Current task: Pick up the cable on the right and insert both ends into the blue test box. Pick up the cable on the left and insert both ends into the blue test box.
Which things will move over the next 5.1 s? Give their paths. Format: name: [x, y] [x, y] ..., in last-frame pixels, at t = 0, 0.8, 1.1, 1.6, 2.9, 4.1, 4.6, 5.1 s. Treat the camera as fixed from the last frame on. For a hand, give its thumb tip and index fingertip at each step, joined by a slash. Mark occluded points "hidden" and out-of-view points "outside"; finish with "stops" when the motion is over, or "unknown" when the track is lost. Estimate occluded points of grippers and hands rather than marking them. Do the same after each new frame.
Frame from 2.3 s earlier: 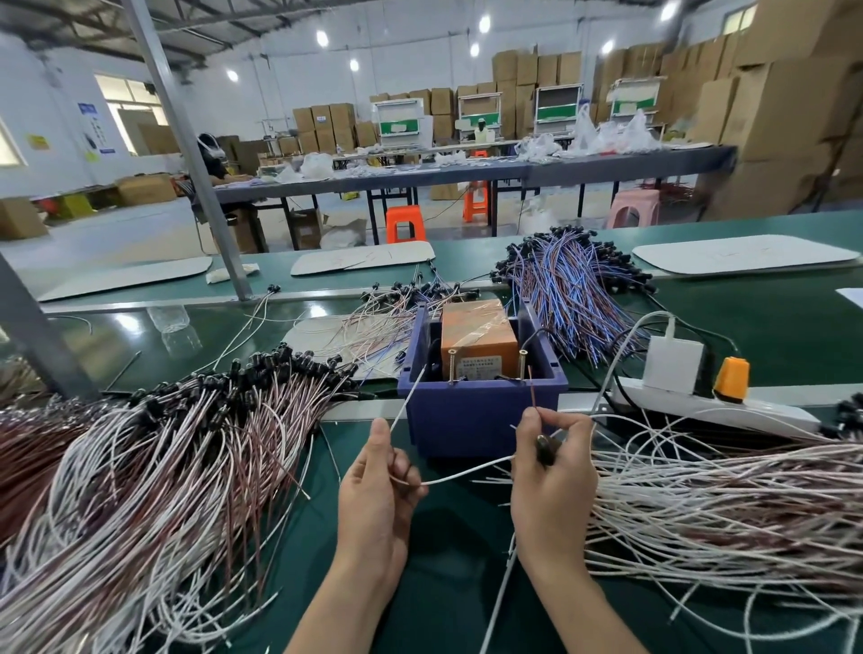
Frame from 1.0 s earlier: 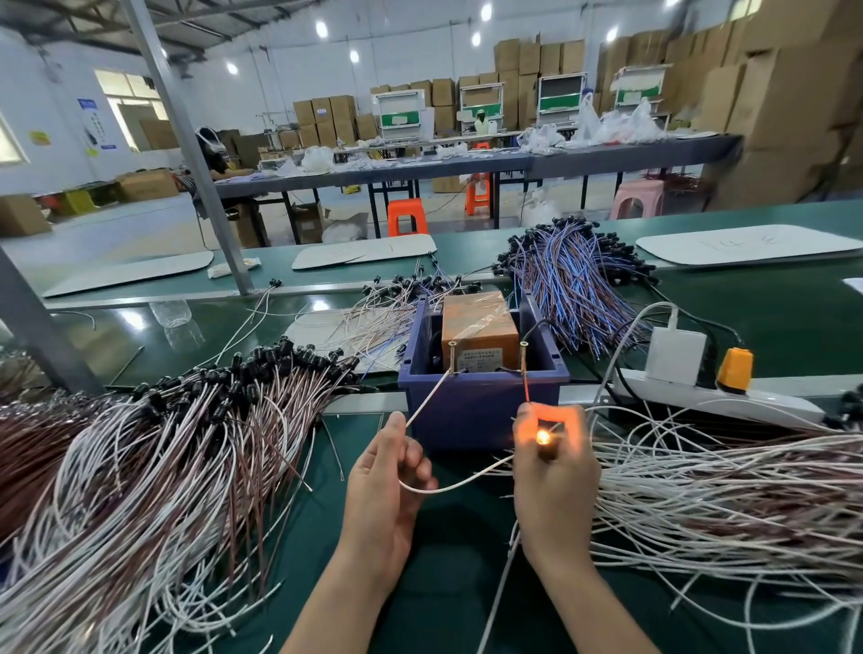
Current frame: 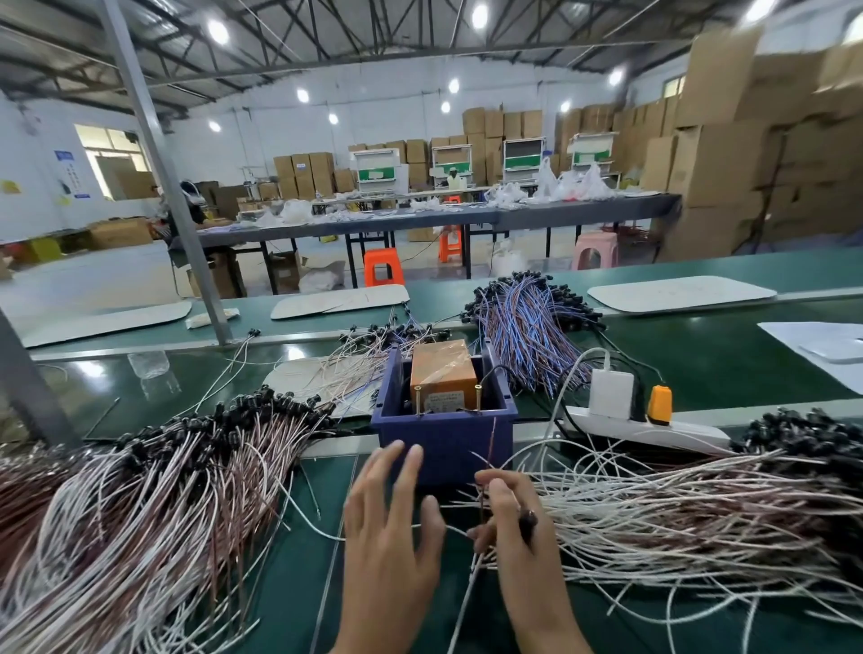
white and brown cable with black bulb socket: [457, 531] [500, 527] [488, 486] [651, 479] hidden hidden hidden hidden
white and brown cable with black bulb socket: hidden hidden hidden hidden hidden hidden [259, 374] [393, 545]
left hand: [433, 501]/[415, 446] [485, 523]/[484, 526] [447, 505]/[454, 498] [435, 501]/[442, 483] [362, 476]/[383, 474] [267, 429]/[271, 421] [272, 369]/[293, 376] [499, 533]/[515, 499]
right hand: [494, 480]/[471, 481] [555, 463]/[539, 520] [570, 464]/[555, 467] [809, 418]/[798, 419] [449, 514]/[429, 496] [458, 514]/[444, 505] [457, 510]/[442, 500] [517, 462]/[492, 484]

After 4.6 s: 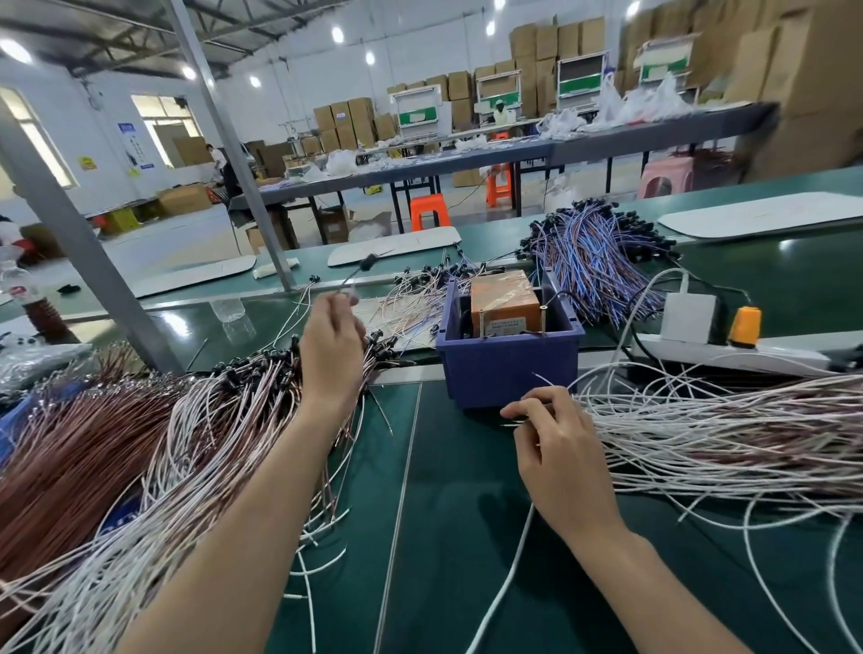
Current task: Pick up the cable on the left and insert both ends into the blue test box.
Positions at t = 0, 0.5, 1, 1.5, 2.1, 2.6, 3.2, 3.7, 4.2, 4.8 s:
white and brown cable with black bulb socket: [332, 299] [464, 450] [522, 416] [509, 429] [515, 425] [526, 419] [518, 408] [494, 419] [491, 436] [507, 416]
left hand: [343, 295]/[362, 301] [567, 443]/[584, 413] [506, 411]/[506, 403] [517, 421]/[525, 412] [523, 422]/[527, 420] [531, 426]/[539, 416] [499, 408]/[488, 395] [441, 399]/[414, 380] [412, 391]/[431, 402] [443, 369]/[454, 372]
right hand: [523, 426]/[509, 416] [586, 377]/[559, 398] [562, 392]/[541, 381] [519, 413]/[500, 420] [530, 412]/[510, 403] [564, 406]/[537, 379] [541, 403]/[522, 402] [537, 407]/[517, 418] [548, 412]/[524, 411] [566, 368]/[564, 369]

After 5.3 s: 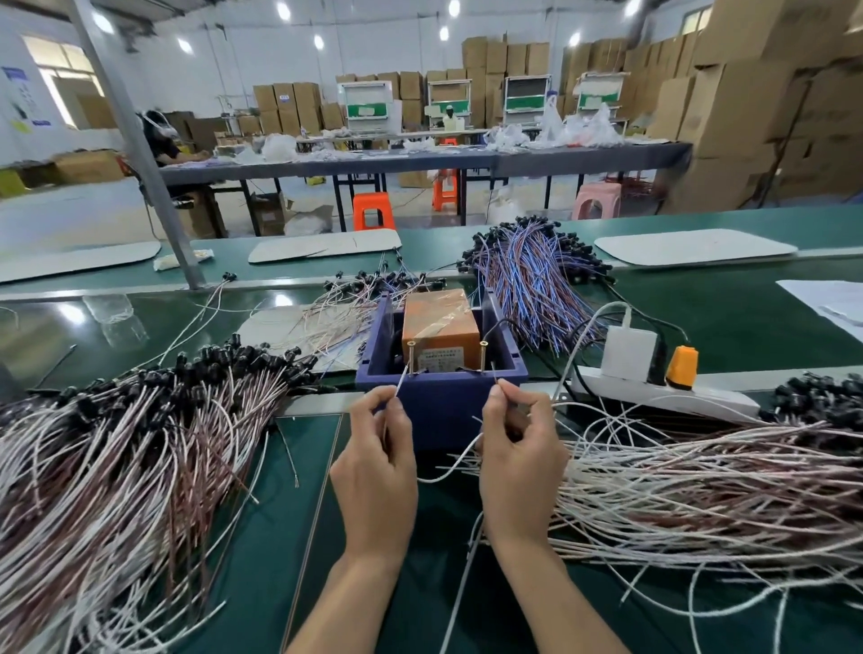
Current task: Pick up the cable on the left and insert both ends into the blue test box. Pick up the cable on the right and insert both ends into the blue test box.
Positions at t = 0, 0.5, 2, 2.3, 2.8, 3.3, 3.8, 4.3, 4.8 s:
white and brown cable with black bulb socket: [446, 473] [445, 476] [464, 476] [491, 476] [647, 455] hidden hidden hidden hidden
left hand: [395, 405]/[396, 399] [392, 403]/[396, 400] [458, 452]/[459, 403] [491, 483]/[504, 432] [519, 488]/[514, 479] [485, 457]/[502, 465] [419, 434]/[450, 445] [330, 403]/[342, 395] [254, 413]/[271, 398]
right hand: [497, 391]/[497, 391] [490, 388]/[488, 390] [466, 437]/[462, 432] [511, 439]/[486, 440] [826, 398]/[823, 367] outside [463, 456]/[447, 422] [439, 476]/[406, 444] [439, 474]/[412, 444]

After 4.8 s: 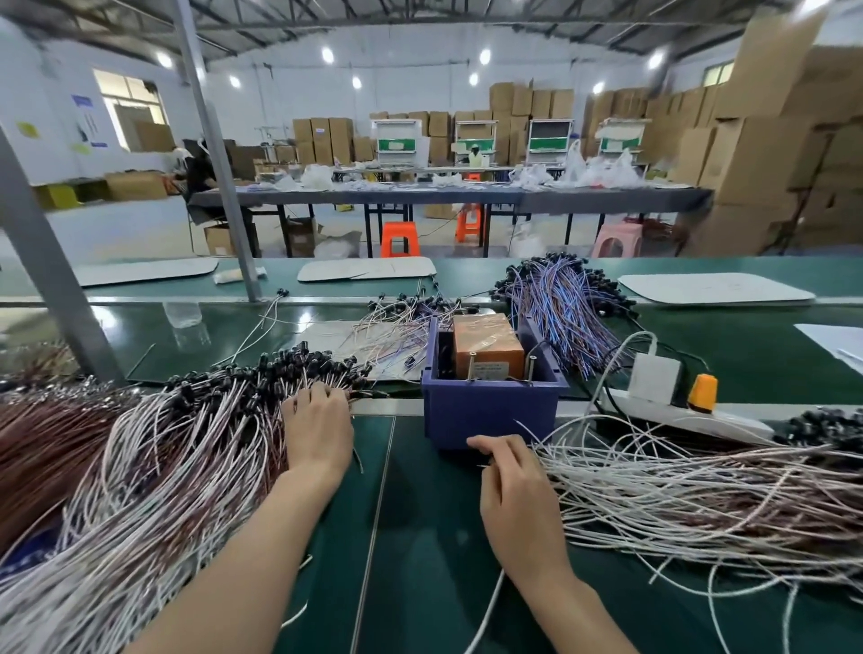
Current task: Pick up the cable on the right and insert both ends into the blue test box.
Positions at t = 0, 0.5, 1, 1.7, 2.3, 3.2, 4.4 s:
white and brown cable with black bulb socket: hidden [452, 479] [523, 476] [499, 463] [492, 460] [460, 463] [475, 473]
left hand: [327, 406]/[339, 396] [541, 469]/[557, 447] [519, 480]/[508, 481] [460, 470]/[462, 465] [497, 458]/[495, 453] [393, 428]/[401, 436] [415, 416]/[428, 432]
right hand: [490, 465]/[468, 438] [577, 420]/[517, 416] [599, 421]/[592, 441] [625, 426]/[620, 437] [505, 454]/[483, 442] [495, 463]/[482, 471] [506, 456]/[497, 452]

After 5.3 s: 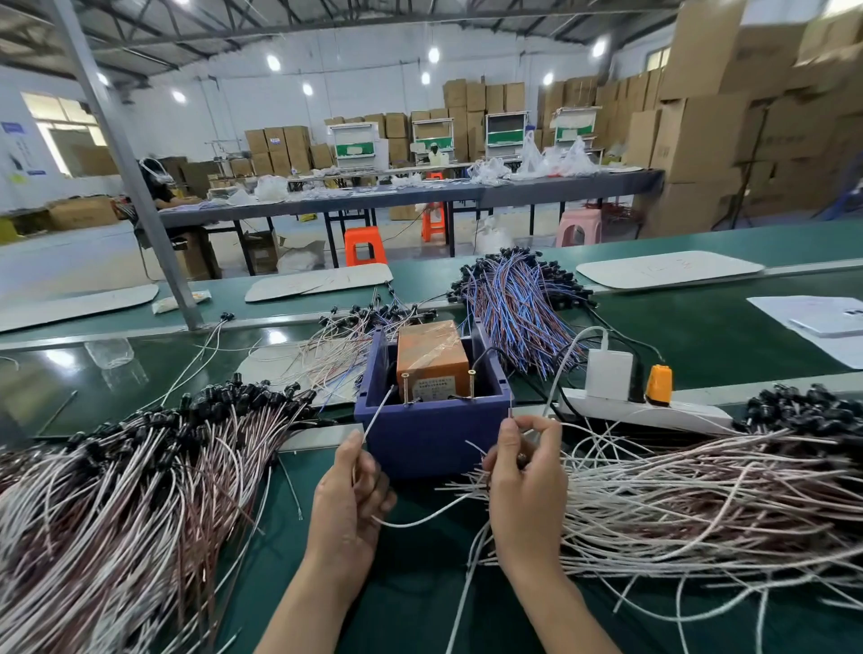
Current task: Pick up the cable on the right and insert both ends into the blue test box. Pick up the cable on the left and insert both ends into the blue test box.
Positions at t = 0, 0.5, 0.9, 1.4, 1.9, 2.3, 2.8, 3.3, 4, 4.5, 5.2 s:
white and brown cable with black bulb socket: [434, 515] [434, 513] [431, 517] [431, 520] [428, 521] [414, 508] [454, 512] [602, 463] hidden hidden hidden
left hand: [362, 431]/[366, 477] [364, 428]/[368, 467] [366, 430]/[368, 467] [370, 432]/[365, 473] [368, 434]/[363, 475] [314, 438]/[343, 463] [463, 490]/[459, 431] [456, 478]/[464, 466] [415, 467]/[434, 458] [362, 457]/[377, 447] [254, 429]/[242, 423]
right hand: [509, 423]/[506, 428] [492, 414]/[489, 420] [487, 410]/[484, 418] [481, 411]/[480, 420] [476, 413]/[478, 416] [485, 419]/[483, 425] [487, 442]/[457, 458] [759, 362]/[731, 367] [672, 372]/[667, 335] [433, 506]/[413, 489] [436, 502]/[416, 492]

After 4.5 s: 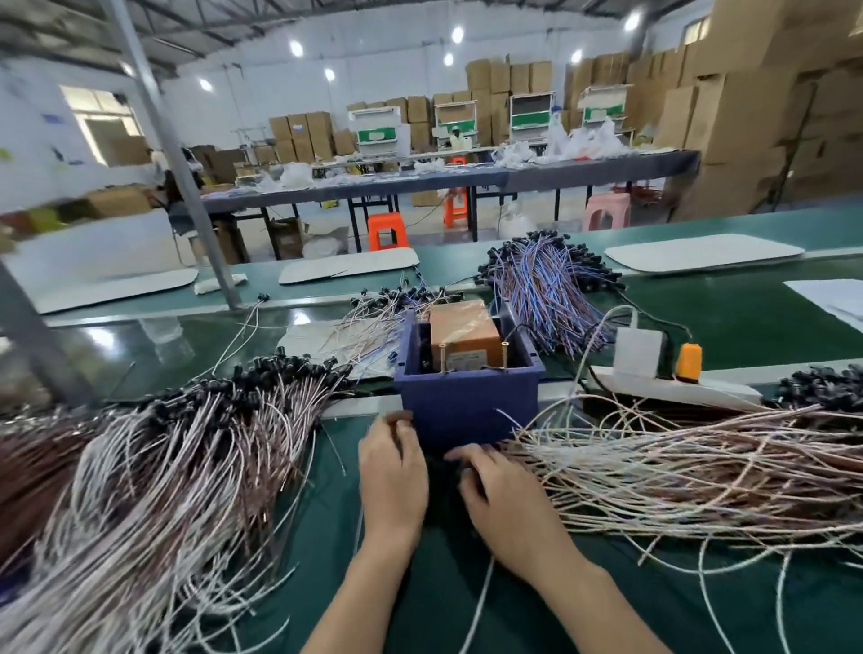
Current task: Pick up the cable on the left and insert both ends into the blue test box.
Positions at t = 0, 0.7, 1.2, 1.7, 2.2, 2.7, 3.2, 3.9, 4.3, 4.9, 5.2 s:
white and brown cable with black bulb socket: hidden hidden [359, 408] [409, 469] [500, 463] [457, 449] [470, 415] [439, 440] [438, 446] [445, 476] [455, 482]
left hand: [397, 423]/[411, 415] [296, 398]/[284, 392] [372, 378]/[376, 377] [491, 466]/[485, 457] [498, 472]/[499, 469] [461, 451]/[459, 441] [416, 435]/[423, 436] [385, 422]/[407, 417] [363, 424]/[373, 431] [357, 420]/[371, 427] [373, 415]/[373, 460]
right hand: [464, 469]/[444, 454] [466, 466]/[447, 456] [485, 440]/[463, 429] [475, 457]/[459, 422] [597, 393]/[565, 373] [477, 454]/[462, 444] [504, 432]/[492, 430] [473, 465]/[470, 464] [485, 455]/[478, 450] [511, 443]/[479, 431] [525, 436]/[491, 468]

